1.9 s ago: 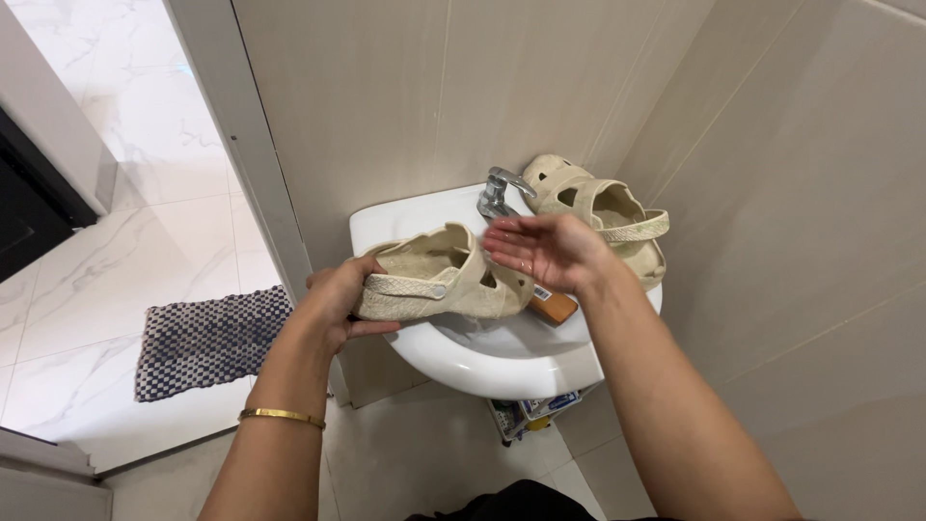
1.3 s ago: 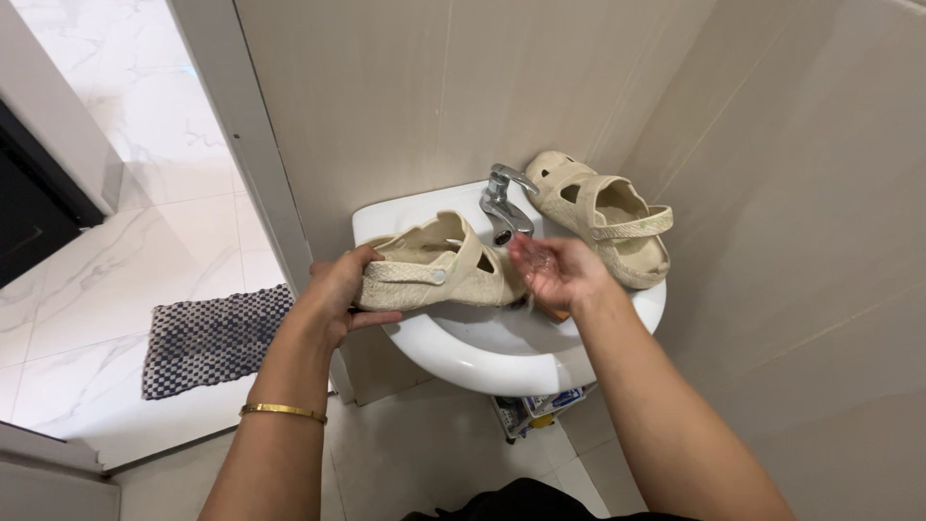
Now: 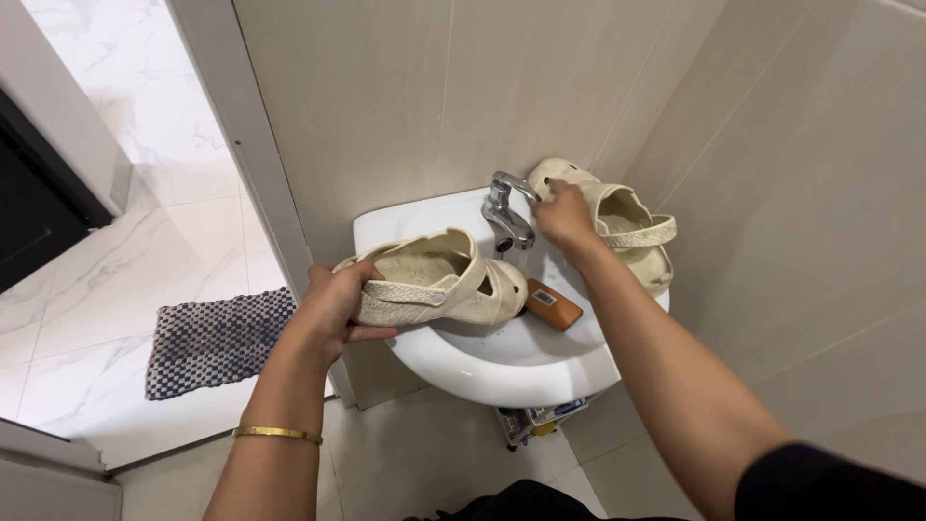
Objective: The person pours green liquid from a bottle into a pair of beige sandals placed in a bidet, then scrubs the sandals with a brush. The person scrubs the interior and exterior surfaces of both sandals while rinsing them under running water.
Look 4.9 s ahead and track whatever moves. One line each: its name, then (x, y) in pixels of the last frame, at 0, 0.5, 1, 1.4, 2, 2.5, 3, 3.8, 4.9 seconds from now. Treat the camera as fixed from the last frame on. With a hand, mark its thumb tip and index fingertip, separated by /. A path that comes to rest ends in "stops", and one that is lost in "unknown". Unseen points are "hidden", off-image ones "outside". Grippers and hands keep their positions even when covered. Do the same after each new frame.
beige clog sandal: (438, 284) (432, 288) (426, 291) (441, 294) (443, 303) (433, 293) (397, 292) (418, 291) (419, 292)
orange wooden scrub brush: (551, 304) (552, 305) (553, 293) (537, 289) (546, 288) (502, 262) (483, 257) (465, 259) (507, 256)
left hand: (378, 272)/(348, 273) (361, 290)/(337, 264) (353, 294)/(335, 272) (389, 280)/(318, 229) (480, 247)/(480, 278) (452, 256)/(461, 268) (447, 246)/(464, 263) (440, 246)/(463, 268) (450, 257)/(472, 279)
right hand: (539, 201)/(547, 180) (554, 272)/(558, 256) (561, 293)/(556, 296) (545, 293)/(534, 291) (553, 296)/(551, 282) (499, 296)/(512, 256) (493, 285)/(501, 253) (481, 289)/(486, 251) (503, 288)/(508, 246)

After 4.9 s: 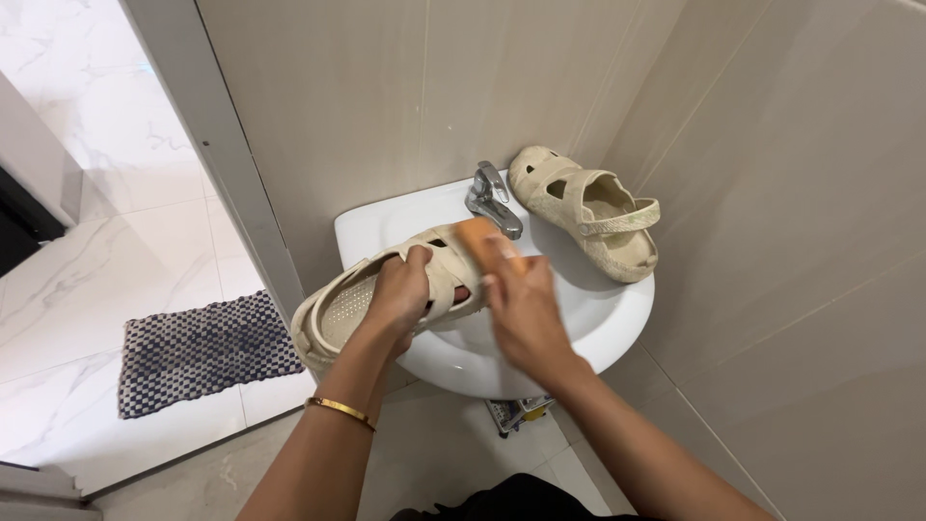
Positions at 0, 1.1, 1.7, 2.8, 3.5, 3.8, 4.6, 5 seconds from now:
beige clog sandal: (398, 289) (404, 292) (413, 289) (419, 287) (491, 288) (491, 270) (463, 284) (429, 260)
orange wooden scrub brush: (488, 247) (474, 231) (490, 239) (575, 259) (547, 291) (555, 280) (566, 255) (567, 252)
left hand: (427, 251)/(451, 272) (467, 279)/(468, 306) (471, 285)/(470, 312) (438, 248)/(456, 275) (477, 182)/(524, 235) (415, 158)/(420, 194) (441, 258)/(460, 263) (414, 254)/(423, 243)
right hand: (483, 278)/(485, 236) (488, 248)/(484, 217) (508, 260)/(491, 228) (594, 274)/(584, 251) (565, 225)/(526, 234) (582, 212)/(536, 219) (592, 248)/(554, 265) (592, 239)/(560, 269)

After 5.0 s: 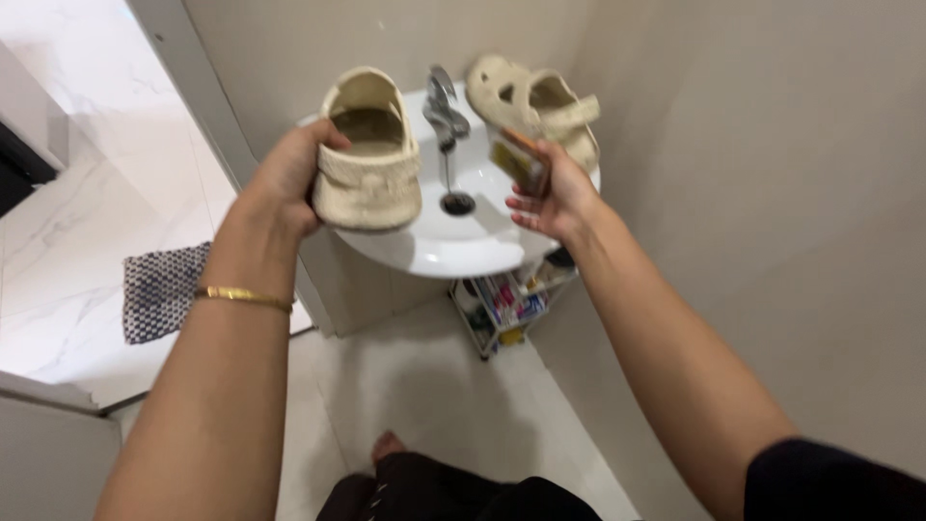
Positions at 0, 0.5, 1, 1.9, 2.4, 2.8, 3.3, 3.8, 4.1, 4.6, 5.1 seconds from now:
beige clog sandal: (368, 152) (429, 177) (442, 193) (442, 212) (431, 205) (409, 171) (413, 167) (405, 156) (412, 160) (404, 178) (411, 196)
orange wooden scrub brush: (519, 159) (545, 162) hidden hidden hidden (438, 144) (432, 138) (426, 132) (423, 140) (419, 154) (420, 157)
left hand: (348, 141)/(365, 138) (417, 171)/(426, 166) (444, 190)/(444, 188) (405, 153)/(427, 181) (389, 144)/(437, 152) (356, 100)/(419, 110) (363, 99)/(420, 105) (355, 88)/(409, 93) (362, 93)/(415, 95) (358, 116)/(413, 115) (369, 132)/(419, 133)
right hand: (541, 143)/(514, 178) (575, 151)/(541, 167) (471, 178)/(489, 182) (464, 195)/(463, 188) (446, 183)/(444, 178) (434, 158)/(442, 163) (437, 153)/(435, 148) (420, 138)/(421, 129) (433, 135)/(436, 132) (423, 162)/(426, 168) (410, 170)/(415, 166)

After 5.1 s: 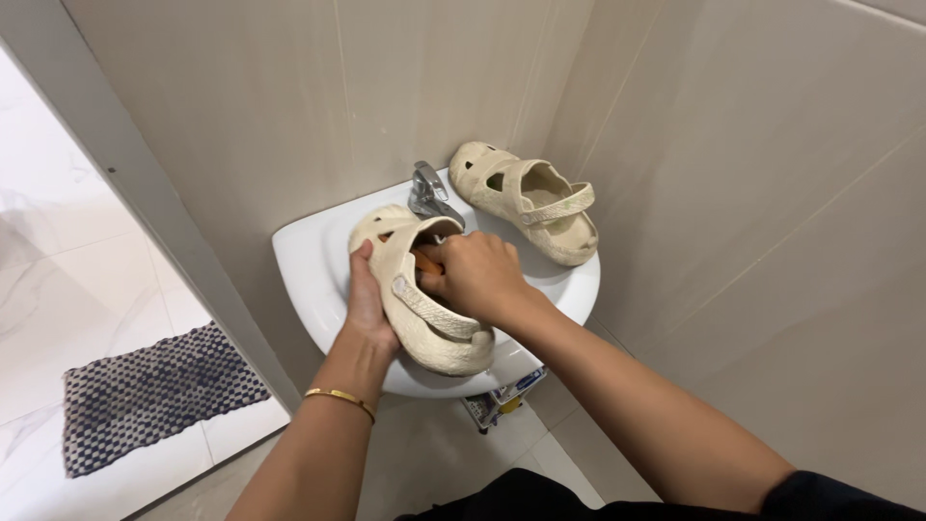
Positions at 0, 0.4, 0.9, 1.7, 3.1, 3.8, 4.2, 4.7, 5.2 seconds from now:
beige clog sandal: (415, 292) (408, 264) (408, 277) (400, 258) (411, 268) (400, 271) (401, 275) (385, 258) (366, 220)
orange wooden scrub brush: (428, 262) (425, 235) (433, 258) (442, 221) hidden (416, 252) (452, 230) (497, 201) (412, 223)
left hand: (370, 234)/(418, 229) (354, 205)/(403, 196) (360, 214)/(413, 209) (335, 219)/(382, 203) (365, 211)/(418, 202) (361, 216)/(415, 205) (356, 222)/(408, 208) (356, 214)/(331, 213) (380, 203)/(312, 211)
right hand: (420, 277)/(423, 270) (417, 244)/(426, 246) (432, 273)/(446, 278) (457, 219)/(468, 216) (435, 248)/(438, 249) (426, 260)/(431, 256) (423, 253)/(424, 253) (515, 210)/(508, 198) (434, 261)/(421, 194)

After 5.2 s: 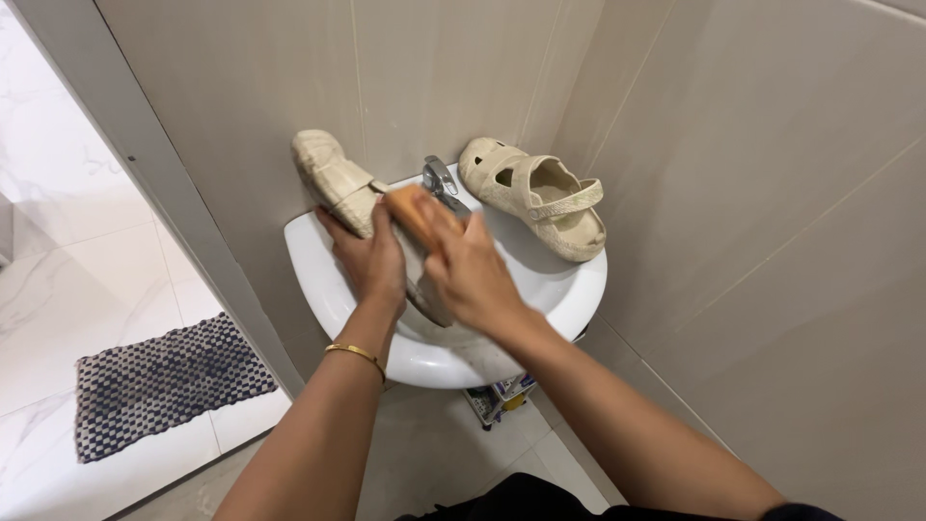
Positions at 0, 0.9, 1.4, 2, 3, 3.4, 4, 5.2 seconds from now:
beige clog sandal: (370, 217) (364, 220) (388, 253) (383, 245) (378, 242) (387, 237) (396, 232) (379, 232)
orange wooden scrub brush: (417, 220) (410, 247) (452, 234) (456, 246) (462, 256) (478, 257) (486, 250) (440, 234)
left hand: (385, 200)/(317, 208) (382, 210)/(310, 219) (392, 229)/(290, 248) (400, 224)/(307, 249) (391, 216)/(308, 267) (398, 209)/(309, 245) (400, 205)/(332, 230) (407, 226)/(324, 232)
right hand: (438, 258)/(425, 191) (436, 282)/(421, 221) (450, 249)/(448, 218) (442, 266)/(455, 231) (449, 277)/(462, 233) (465, 278)/(461, 235) (483, 283)/(469, 236) (462, 265)/(459, 219)

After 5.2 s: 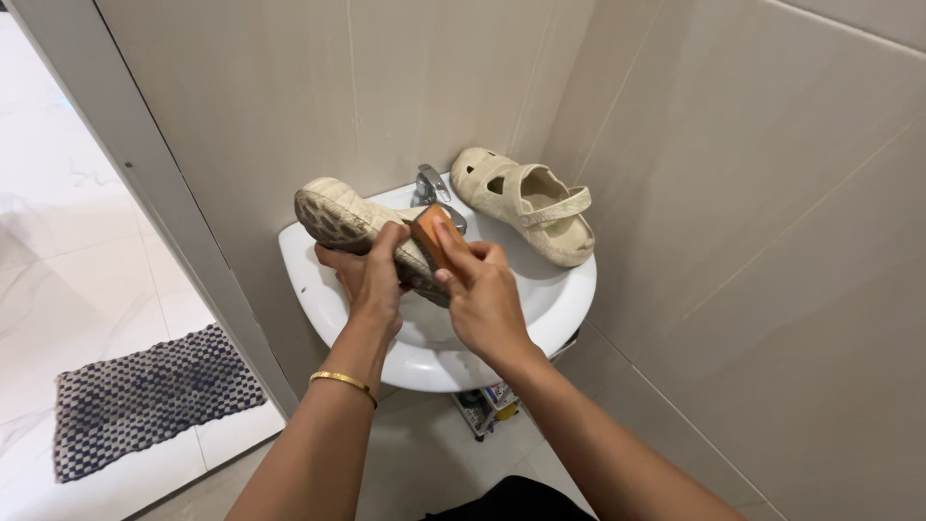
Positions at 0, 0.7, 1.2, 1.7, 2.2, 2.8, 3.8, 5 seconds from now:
beige clog sandal: (379, 236) (407, 244) (399, 263) (409, 267) (421, 268) (414, 269) (419, 270) (421, 276)
orange wooden scrub brush: (438, 239) (483, 251) (439, 251) (459, 253) (487, 258) (482, 261) (515, 264) (474, 267)
left hand: (407, 230)/(323, 236) (422, 248)/(340, 218) (409, 245)/(340, 230) (415, 250)/(354, 222) (417, 253)/(363, 212) (407, 253)/(354, 222) (420, 280)/(357, 212) (430, 272)/(385, 219)
right hand: (460, 269)/(457, 224) (479, 255)/(486, 219) (454, 269)/(457, 238) (454, 267)/(460, 231) (471, 264)/(481, 237) (470, 271)/(481, 248) (518, 261)/(523, 252) (473, 277)/(472, 244)

